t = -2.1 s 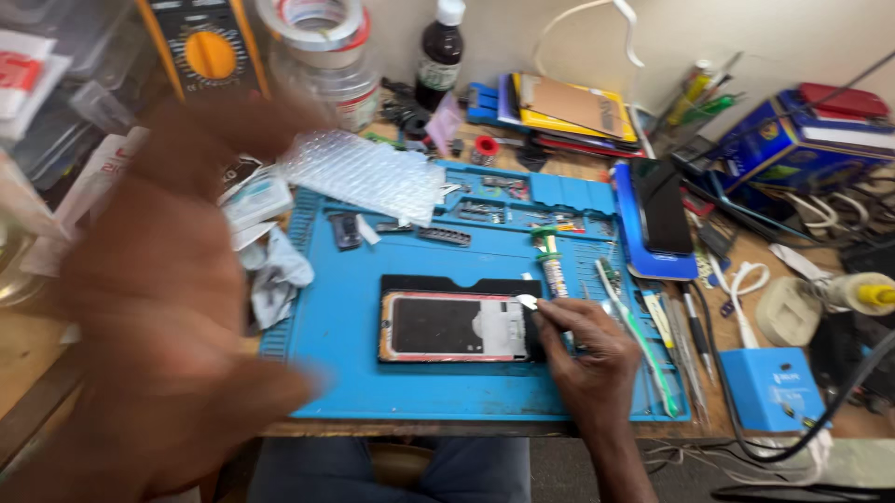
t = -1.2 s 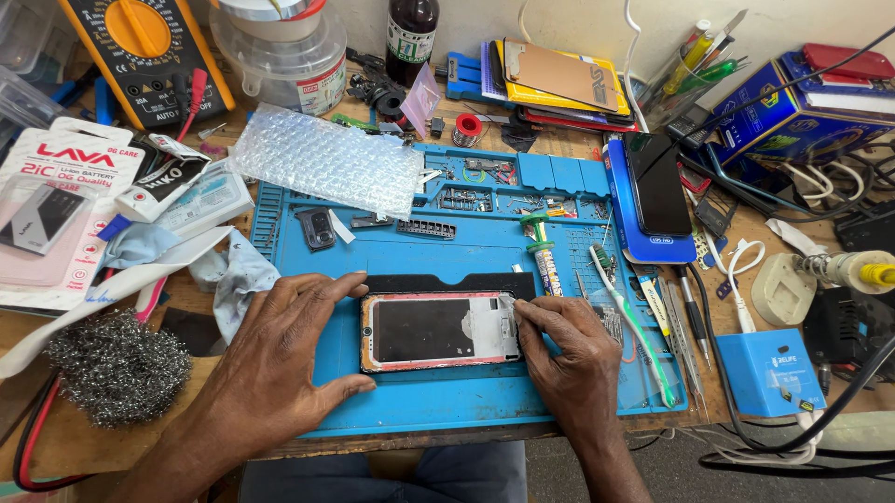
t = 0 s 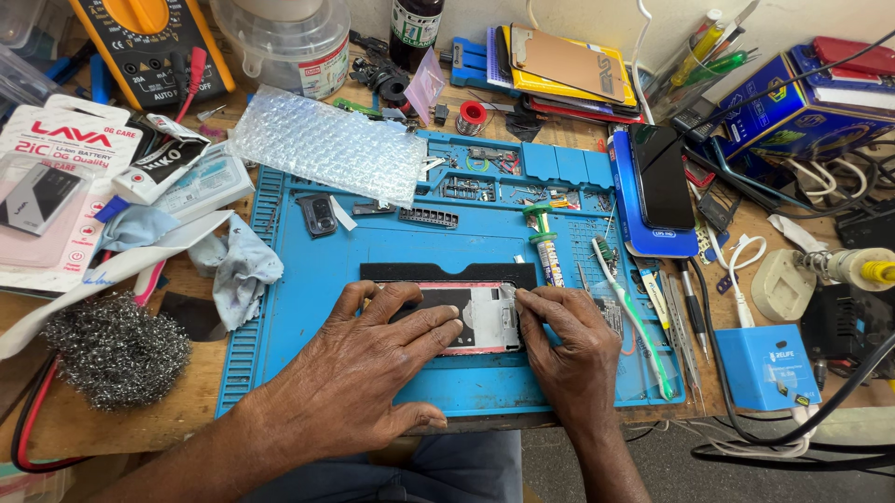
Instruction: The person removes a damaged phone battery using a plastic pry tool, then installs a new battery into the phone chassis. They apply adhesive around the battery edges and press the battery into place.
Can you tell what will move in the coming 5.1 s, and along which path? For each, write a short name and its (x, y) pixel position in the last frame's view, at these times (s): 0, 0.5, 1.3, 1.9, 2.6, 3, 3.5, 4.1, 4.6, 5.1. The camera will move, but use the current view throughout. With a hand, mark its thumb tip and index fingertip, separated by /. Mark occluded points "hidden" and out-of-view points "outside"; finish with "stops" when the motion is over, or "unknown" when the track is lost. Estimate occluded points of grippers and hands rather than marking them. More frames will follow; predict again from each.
small metal pry blade: (509, 292) (507, 291) (500, 289) (512, 291) (502, 288) (505, 287) (503, 287) (515, 289) (553, 325) (547, 332)
thin red adhesive strip: (445, 285) (445, 285) (445, 285) (445, 285) (488, 297) (490, 296) (465, 301) hidden hidden hidden
left hand: (441, 428)/(451, 328) (438, 431)/(451, 328) (436, 432)/(449, 327) (455, 348)/(453, 322) (482, 272)/(497, 278) (497, 282)/(499, 283) (476, 273)/(466, 276) (97, 267)/(123, 251) (186, 286)/(218, 225) (194, 299)/(179, 195)
right hand: (523, 311)/(521, 293) (519, 310)/(519, 292) (514, 311)/(511, 293) (522, 307)/(521, 291) (517, 309)/(511, 291) (518, 311)/(510, 293) (521, 308)/(515, 288) (529, 302)/(527, 284) (560, 331)/(567, 320) (563, 338)/(566, 323)

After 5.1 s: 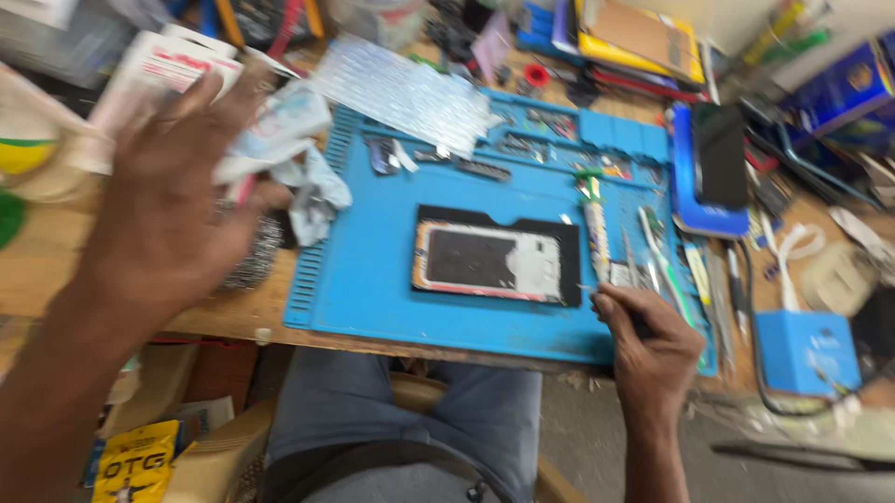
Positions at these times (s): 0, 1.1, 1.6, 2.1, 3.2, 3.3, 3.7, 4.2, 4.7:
small metal pry blade: (586, 289) (584, 291) (557, 288) (554, 289) stops
thin red adhesive strip: hidden (389, 226) (387, 249) (385, 269) stops
left hand: (280, 207)/(283, 108) (391, 258)/(384, 205) (375, 239)/(379, 227) (403, 306)/(394, 225) (410, 303)/(414, 218) stops
right hand: (601, 296)/(605, 282) (600, 283)/(625, 252) (564, 280)/(573, 263) (561, 281)/(569, 264) (560, 280)/(569, 263) (560, 280)/(568, 264) (560, 282)/(567, 266) stops

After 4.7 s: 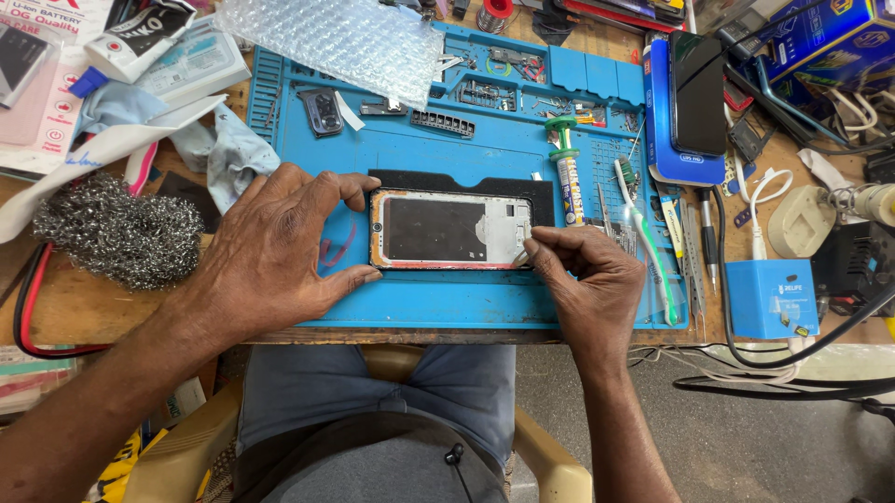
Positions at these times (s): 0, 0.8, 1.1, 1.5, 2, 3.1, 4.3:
thin red adhesive strip: (336, 250) (353, 174) (300, 66) hidden hidden hidden hidden
thin red adhesive strip: (446, 265) (446, 265) (446, 265) (446, 265) (503, 292) (84, 231) hidden
left hand: (366, 281)/(365, 186) (331, 145)/(348, 117) (219, 110)/(299, 12) (473, 261)/(468, 252) (552, 254)/(550, 267) (20, 150)/outside (481, 267)/(495, 268)

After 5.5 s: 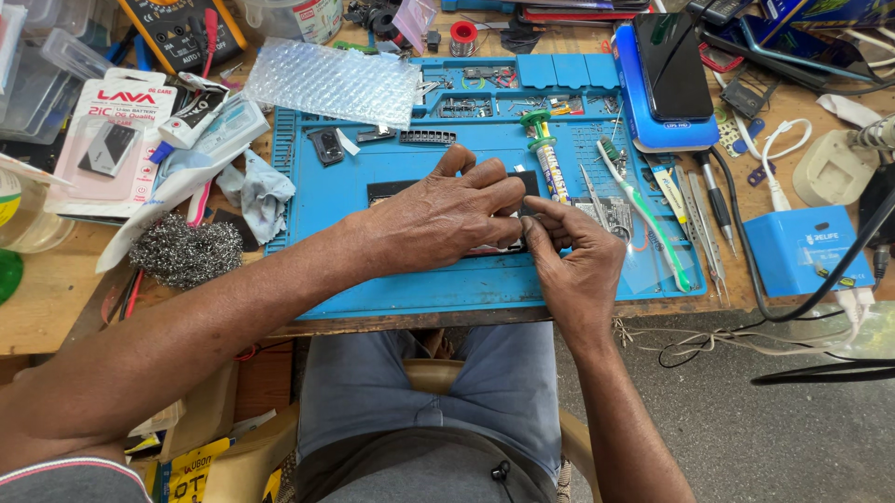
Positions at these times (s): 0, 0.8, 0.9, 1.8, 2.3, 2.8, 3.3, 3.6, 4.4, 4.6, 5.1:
small metal pry blade: hidden (518, 232) (519, 233) (476, 209) (416, 207) stops
left hand: (497, 249)/(502, 237) (381, 201)/(389, 211) (370, 198)/(381, 208) (50, 454)/(64, 412) (104, 423)/(61, 412) (251, 404)/(220, 382) (261, 395)/(231, 371) (265, 394)/(235, 370) stops
right hand: (527, 222)/(531, 197) (532, 222)/(539, 195) (532, 221)/(540, 195) (487, 211)/(487, 195) (430, 207)/(427, 193) stops

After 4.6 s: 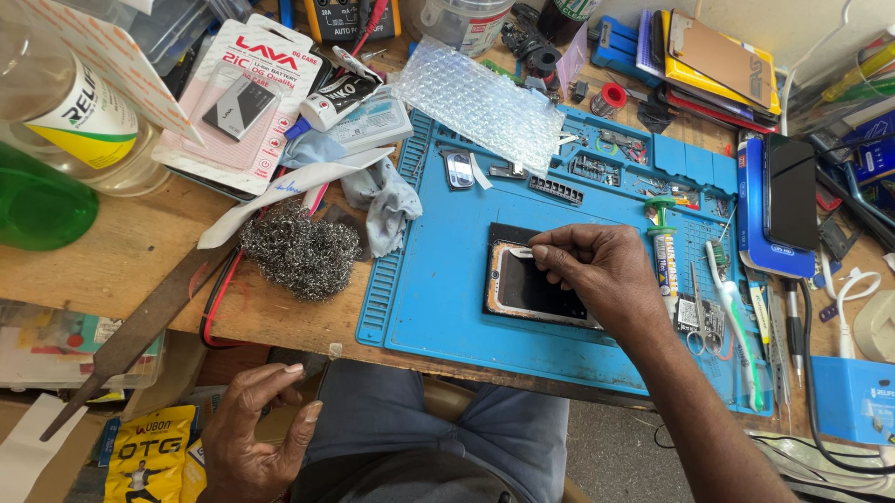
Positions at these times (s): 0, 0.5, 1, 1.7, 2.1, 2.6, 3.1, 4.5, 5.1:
small metal pry blade: (522, 253) (521, 253) (521, 253) (530, 252) (523, 300) (517, 302) stops
left hand: (317, 405)/(294, 372) (319, 407)/(296, 371) (321, 407)/(298, 370) (322, 406)/(298, 368) (328, 407)/(306, 369) (328, 403)/(307, 366) (331, 403)/(311, 369) (494, 335)/(484, 210) (493, 336)/(481, 213)
right hand: (539, 254)/(532, 245) (539, 253)/(531, 245) (537, 254)/(530, 245) (546, 251)/(539, 243) (549, 308)/(541, 295) (540, 311)/(532, 299) stops

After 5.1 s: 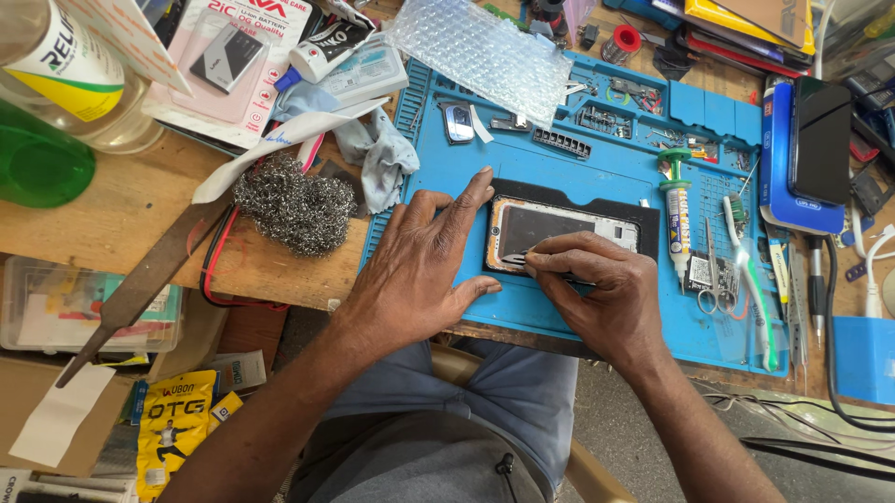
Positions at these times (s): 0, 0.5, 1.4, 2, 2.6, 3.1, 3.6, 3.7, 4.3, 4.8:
left hand: (494, 294)/(479, 164) (494, 294)/(480, 165) (494, 293)/(479, 165) (495, 294)/(480, 165) (494, 293)/(480, 166) (494, 294)/(479, 166) (493, 295)/(484, 164) (492, 292)/(482, 164) (493, 290)/(494, 177) (498, 246)/(500, 229)

